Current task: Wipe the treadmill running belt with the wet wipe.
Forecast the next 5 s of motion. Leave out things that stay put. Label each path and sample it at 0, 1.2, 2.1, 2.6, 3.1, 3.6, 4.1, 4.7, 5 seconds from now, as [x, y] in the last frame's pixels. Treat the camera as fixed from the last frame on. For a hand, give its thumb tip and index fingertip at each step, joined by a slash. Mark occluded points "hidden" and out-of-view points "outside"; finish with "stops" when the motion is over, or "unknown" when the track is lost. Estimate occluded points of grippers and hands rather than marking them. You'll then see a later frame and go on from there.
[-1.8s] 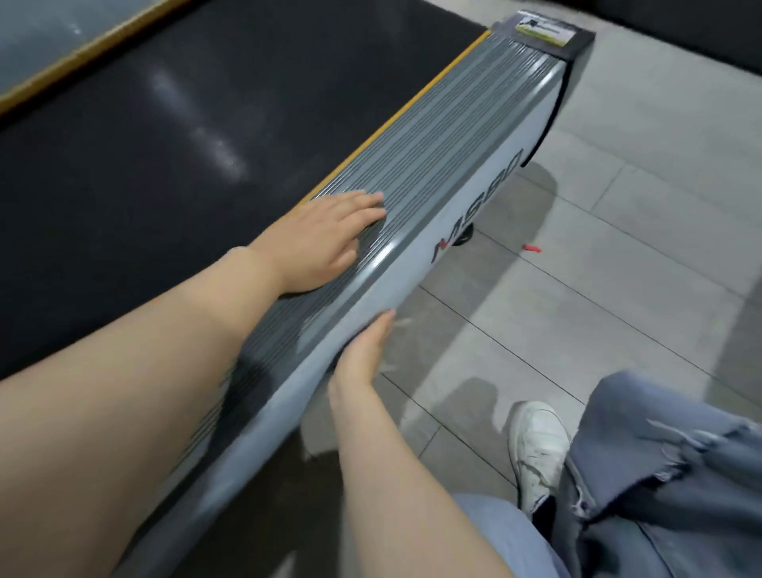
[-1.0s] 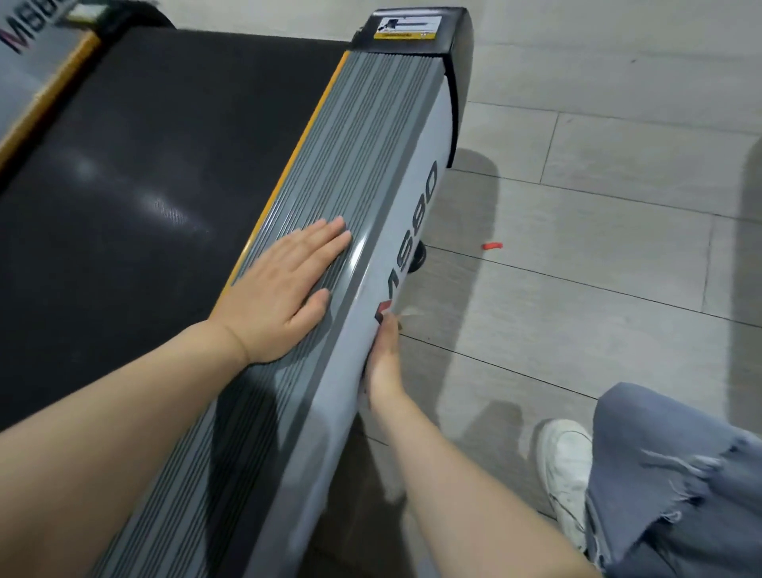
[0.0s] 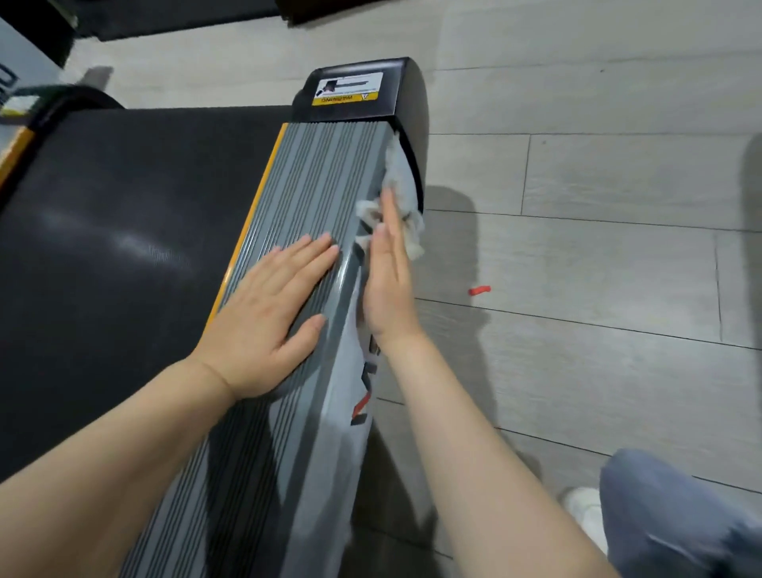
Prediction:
crumpled white wet wipe: [391, 219] [402, 306] hidden outside outside outside [315, 118] [393, 66] [388, 57]
right hand: [380, 224]/[385, 191] [401, 299]/[392, 287] unknown

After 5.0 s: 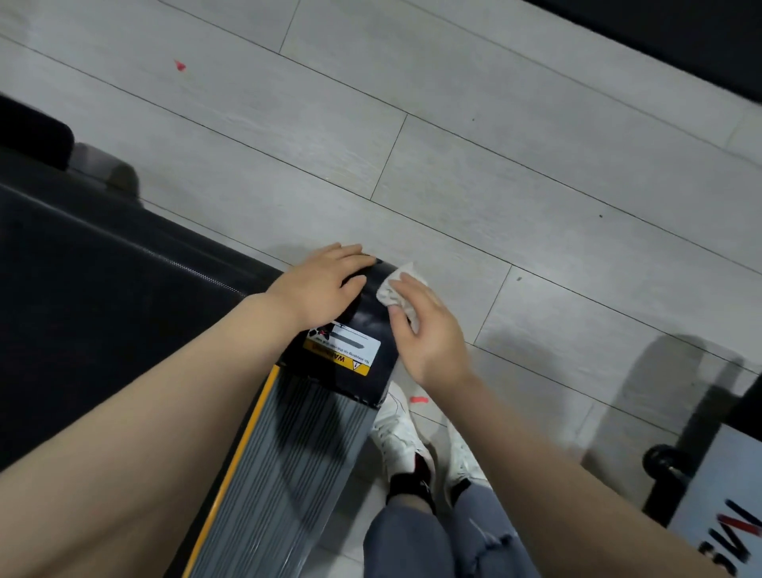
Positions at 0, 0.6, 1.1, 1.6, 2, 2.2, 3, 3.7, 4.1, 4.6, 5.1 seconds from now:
crumpled white wet wipe: [400, 290] [398, 262] [414, 313] [400, 364] [420, 289] [398, 371] [510, 300] hidden hidden hidden hidden
left hand: [361, 276]/[373, 253] [380, 271]/[382, 260] [398, 279]/[391, 266] [398, 280]/[403, 266] [399, 281]/[406, 265] [399, 281]/[405, 264] [396, 311]/[402, 271] unknown
right hand: [393, 304]/[389, 286] [405, 267]/[394, 274] [424, 312]/[381, 316] [401, 378]/[393, 365] [429, 288]/[403, 291] [400, 379]/[384, 383] [584, 303]/[574, 311] unknown

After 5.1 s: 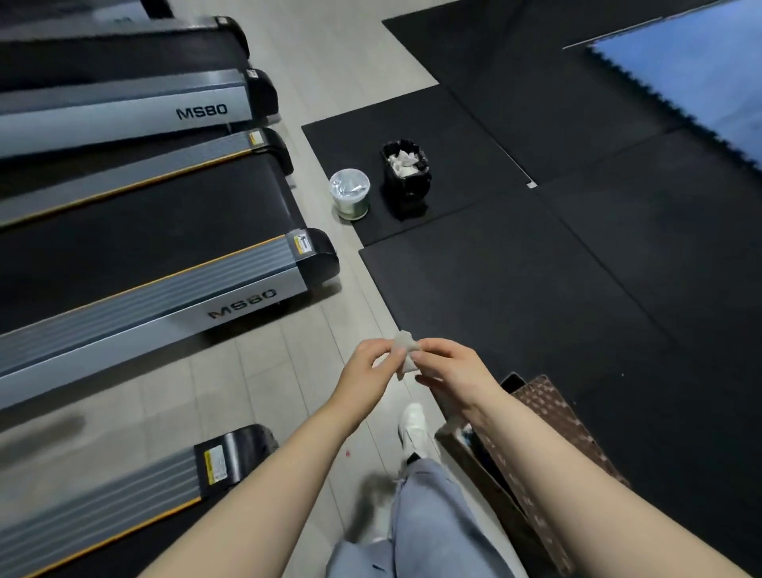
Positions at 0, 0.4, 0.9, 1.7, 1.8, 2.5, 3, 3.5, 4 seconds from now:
crumpled white wet wipe: [405, 352] [401, 226] [414, 162] [406, 155] [402, 163] stops
left hand: [403, 347]/[413, 358] [392, 197]/[395, 196] [350, 143]/[354, 145] [342, 141]/[343, 144] [341, 151]/[342, 154] [347, 191]/[340, 187] [348, 198]/[339, 190] [348, 196]/[339, 189] [354, 201]/[348, 194]
right hand: [411, 357]/[409, 353] [407, 203]/[408, 197] [412, 136]/[413, 136] [400, 133]/[406, 134] [395, 143]/[401, 143] [355, 200]/[353, 199] [356, 200]/[355, 203] [351, 195]/[351, 197] [359, 184]/[359, 185]

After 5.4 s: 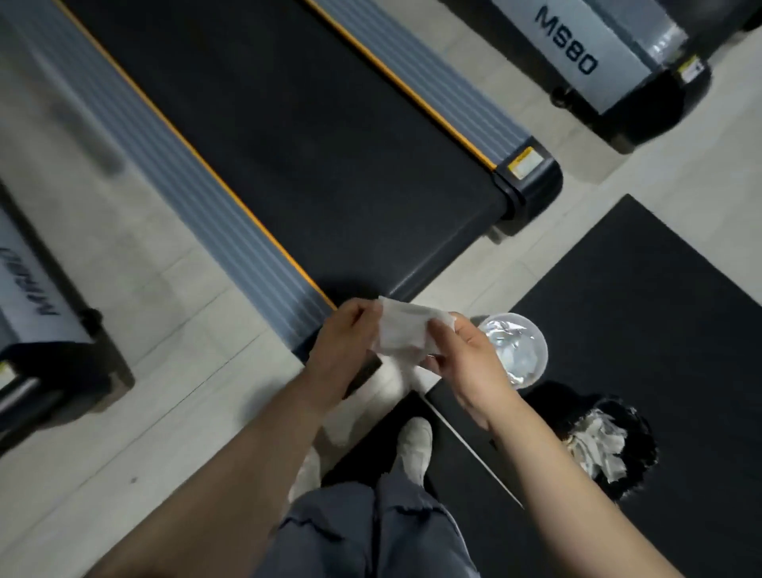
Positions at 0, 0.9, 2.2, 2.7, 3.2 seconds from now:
flat white wet wipe: [411, 331] outside outside outside outside
left hand: [379, 302]/[386, 317] outside outside [6, 411]/[11, 435] [47, 402]/[29, 408]
right hand: [426, 320]/[417, 331] outside outside outside outside/[8, 420]

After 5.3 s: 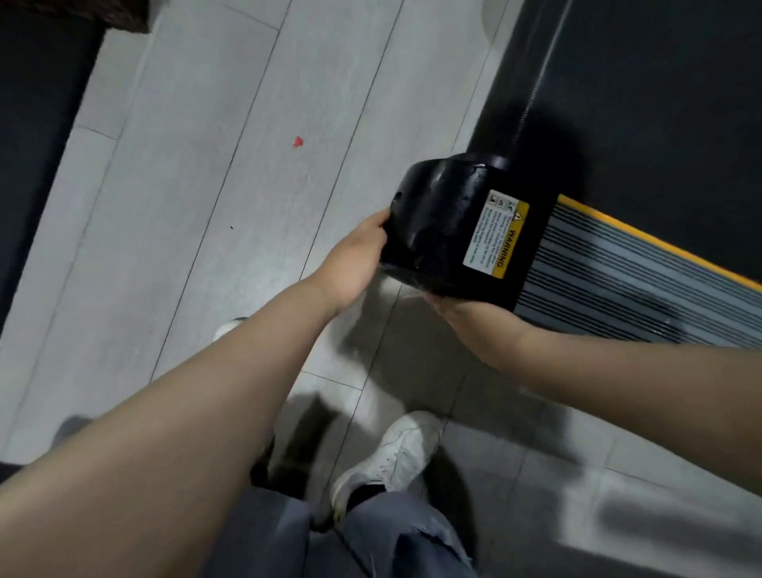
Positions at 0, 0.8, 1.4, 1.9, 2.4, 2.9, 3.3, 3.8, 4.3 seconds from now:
flat white wet wipe: hidden [550, 223] [581, 254] [653, 327] [657, 324] [592, 302] [624, 247] [621, 289] outside
left hand: [385, 233]/[421, 220] [491, 247]/[512, 206] [472, 258]/[520, 201] [478, 262]/[522, 203] [487, 254]/[519, 205] [494, 262]/[523, 208] [500, 266]/[520, 205] [598, 264]/[623, 214] [728, 314]/[752, 273]
right hand: [483, 305]/[437, 294] [510, 263]/[539, 219] [543, 300]/[596, 257] [607, 341]/[668, 337] [598, 329]/[659, 325] [598, 321]/[611, 285] [595, 245]/[632, 210] [564, 298]/[598, 251] [745, 340]/outside

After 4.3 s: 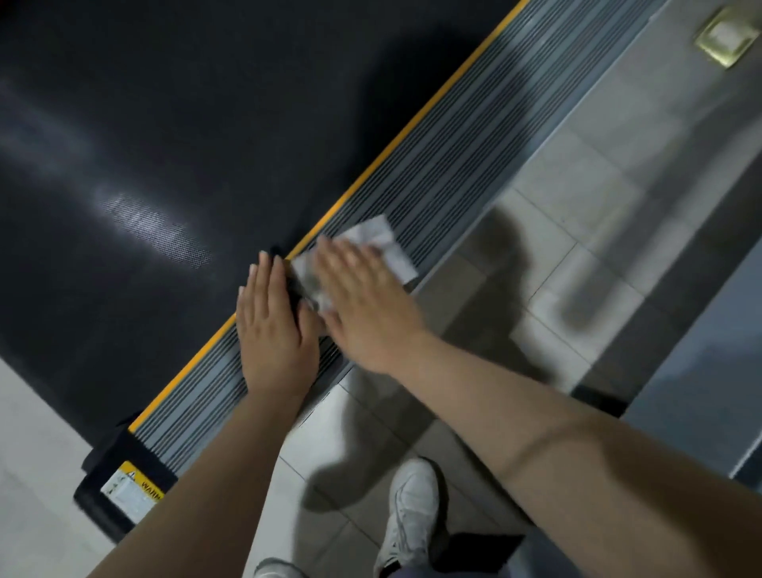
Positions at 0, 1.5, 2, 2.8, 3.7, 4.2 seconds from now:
flat white wet wipe: [355, 260] [428, 166] [548, 69] outside outside outside
left hand: [297, 303]/[273, 260] [303, 292]/[280, 257] [475, 35]/outside [494, 24]/[474, 10] outside outside
right hand: [326, 296]/[329, 243] [398, 199]/[405, 148] [510, 98]/[519, 48] outside outside outside

